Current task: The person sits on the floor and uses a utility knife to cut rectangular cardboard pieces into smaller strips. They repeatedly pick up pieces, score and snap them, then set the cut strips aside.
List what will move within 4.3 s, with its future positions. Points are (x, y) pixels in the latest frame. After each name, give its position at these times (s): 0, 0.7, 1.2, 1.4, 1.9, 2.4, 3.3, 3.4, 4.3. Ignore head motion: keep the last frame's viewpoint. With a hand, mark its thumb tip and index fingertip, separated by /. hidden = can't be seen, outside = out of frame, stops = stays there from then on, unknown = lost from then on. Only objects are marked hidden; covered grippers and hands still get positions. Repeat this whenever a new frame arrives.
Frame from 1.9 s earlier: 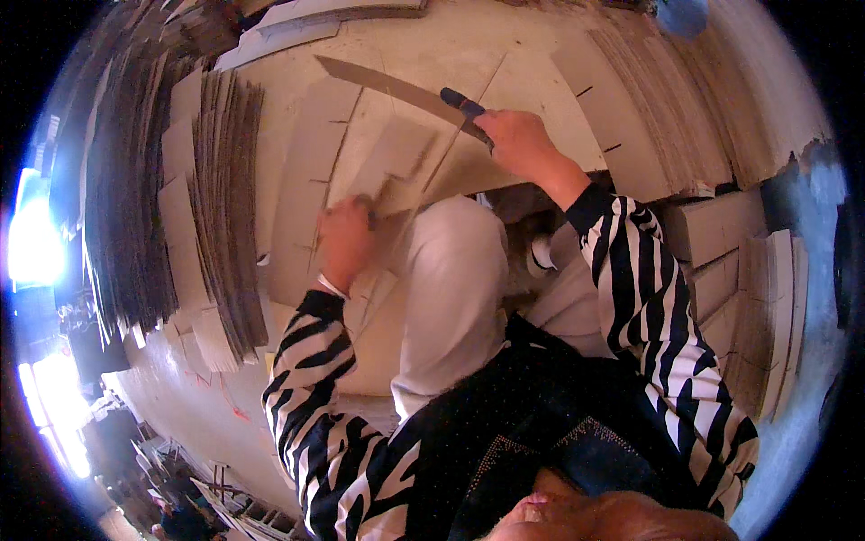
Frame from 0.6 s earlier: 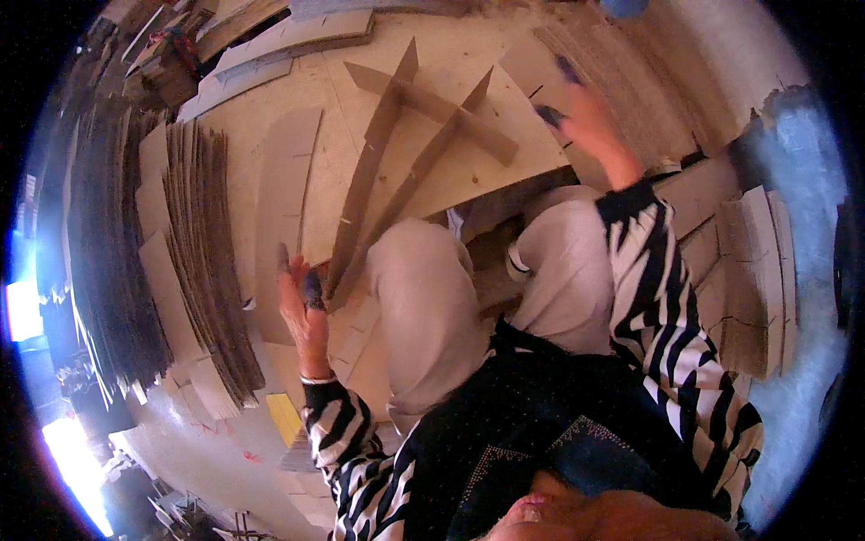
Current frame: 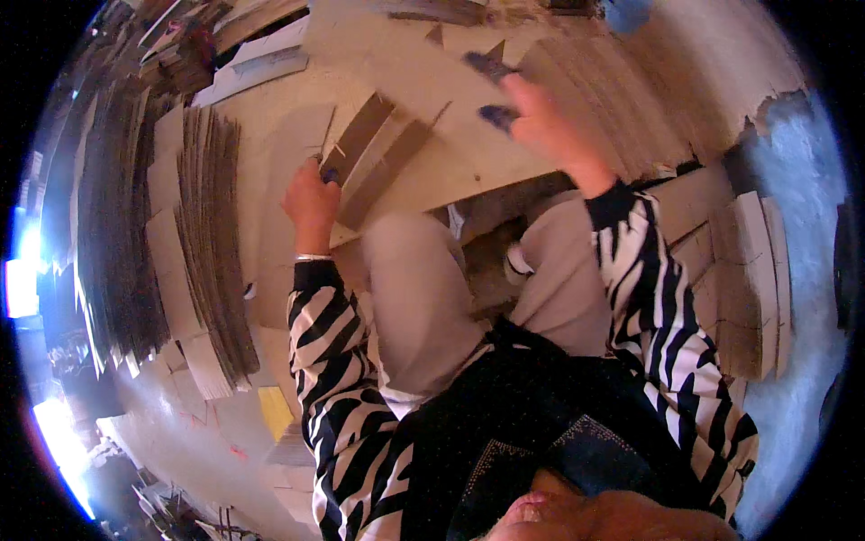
short slotted cardboard strip: (466, 61) (456, 66) (437, 74) (455, 62) (455, 69) (433, 90) (456, 77) (454, 77) (175, 97)
long slotted cardboard strip: (368, 124) (380, 109) (358, 124) (372, 111) (379, 105) (373, 121) (375, 121) (373, 120) (178, 95)
long slotted cardboard strip: (403, 149) (416, 146) (430, 123) (439, 125) (434, 134) (428, 154) (431, 151) (430, 151) (175, 98)
short slotted cardboard strip: (412, 68) (370, 126) (365, 159) (376, 151) (398, 172) (360, 201) (375, 191) (373, 190) (178, 96)
short slotted cardboard strip: hidden hidden (550, 110) (550, 110) (565, 101) (480, 57) (416, 106) (414, 105) (170, 101)
left hand: (326, 186)/(318, 175) (332, 165)/(327, 159) (379, 199)/(378, 188) (377, 204)/(379, 191) (339, 137)/(327, 111) (340, 156)/(335, 149) (351, 152)/(347, 148) (344, 148)/(339, 143) (202, 167)/(194, 119)
right hand: (485, 113)/(488, 88) (437, 125)/(412, 110) (445, 164)/(422, 150) (455, 181)/(434, 167) (564, 148)/(575, 125) (509, 97)/(511, 79) (478, 143)/(464, 133) (483, 132)/(470, 121) (609, 161)/(615, 136)

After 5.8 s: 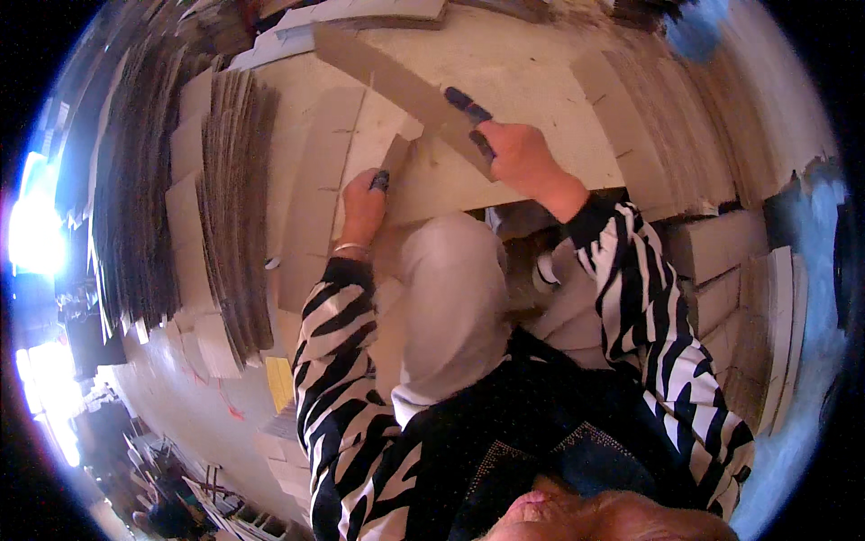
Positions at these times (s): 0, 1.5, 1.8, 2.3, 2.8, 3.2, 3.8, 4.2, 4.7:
short slotted cardboard strip: (408, 92) (400, 120) (415, 122) (479, 97) (508, 95) (508, 95) (530, 80) (509, 79) (517, 69)
long slotted cardboard strip: (385, 189) (433, 176) (438, 178) (443, 167) (466, 162) (466, 162) (470, 149) (509, 115) (502, 106)
long slotted cardboard strip: hidden (370, 166) (381, 163) (424, 148) (424, 148) (424, 148) (439, 110) (397, 121) (409, 113)
short slotted cardboard strip: (615, 128) (615, 128) (615, 128) (615, 128) (627, 126) (554, 70) (413, 151) (384, 167) (400, 152)
left hand: (390, 184)/(390, 182) (349, 165)/(350, 158) (347, 161)/(354, 156) (367, 180)/(369, 155) (326, 203)/(323, 183) (368, 211)/(360, 191) (384, 156)/(381, 149) (409, 149)/(403, 137) (448, 159)/(444, 149)
right hand: (491, 145)/(483, 130) (479, 162)/(464, 149) (482, 158)/(467, 148) (542, 131)/(536, 120) (659, 191)/(669, 170) (608, 128)/(610, 108) (516, 153)/(512, 140) (516, 163)/(501, 148) (517, 175)/(505, 157)

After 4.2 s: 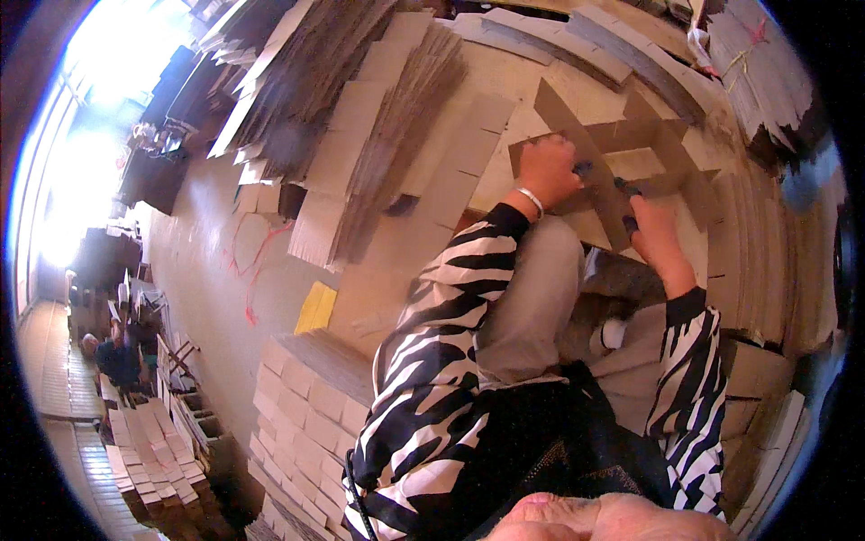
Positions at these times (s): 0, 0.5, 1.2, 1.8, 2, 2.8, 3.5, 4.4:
short slotted cardboard strip: (673, 156) (676, 153) (699, 163) (709, 165) (701, 160) (700, 169) (692, 151) (659, 157)
long slotted cardboard strip: (649, 187) (643, 179) (638, 192) (636, 194) (625, 196) (627, 197) (599, 210) (659, 223)
long slotted cardboard strip: (601, 139) (597, 141) (631, 142) (637, 145) (629, 148) (646, 151) (630, 155) (596, 166)
short slotted cardboard strip: (588, 162) (589, 164) (626, 165) (645, 187) (599, 186) (583, 202) (583, 195) (573, 194)
short slotted cardboard strip: hidden hidden (743, 247) (743, 247) (743, 247) (751, 230) (679, 162) (625, 179)
left hand: (566, 171)/(565, 160) (588, 197)/(587, 188) (553, 156)/(549, 153) (555, 170)/(547, 162) (522, 148)/(520, 132) (549, 152)/(550, 145) (553, 155)/(551, 150) (597, 176)/(590, 170)
right hand: (639, 226)/(634, 208) (632, 238)/(630, 219) (626, 254)/(622, 239) (626, 253)/(622, 232) (662, 257)/(671, 238) (748, 275)/(752, 273) (672, 209)/(678, 196) (677, 237)/(674, 213)

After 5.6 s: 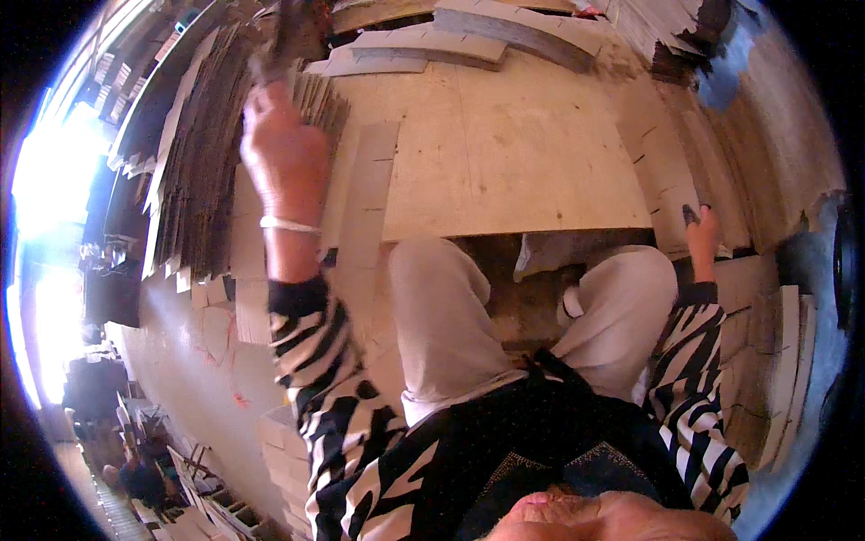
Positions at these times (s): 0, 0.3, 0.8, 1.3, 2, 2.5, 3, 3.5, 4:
short slotted cardboard strip: (662, 162) (656, 147) (529, 140) (479, 127) (452, 134) (488, 139) (523, 125) (470, 143) (514, 131)
long slotted cardboard strip: hidden (243, 205) (354, 229) (399, 215) (440, 210) (492, 203) (502, 208) (490, 205) (489, 207)
long slotted cardboard strip: (365, 216) (365, 216) (362, 221) (402, 220) (471, 219) (443, 215) (420, 211) (426, 184) (454, 180)
left hand: (282, 130)/(275, 96) (255, 220)/(247, 199) (389, 204)/(367, 189) (413, 220)/(407, 207) (443, 172)/(446, 171) (474, 186)/(478, 183) (401, 227)/(399, 217) (417, 174)/(421, 168) (402, 201)/(399, 180)
right hand: (687, 220)/(693, 202) (694, 206)/(696, 193) (576, 177)/(572, 167) (547, 186)/(540, 172) (518, 181)/(515, 177) (547, 184)/(540, 174) (557, 187)/(550, 170) (533, 187)/(527, 181) (568, 175)/(563, 163)

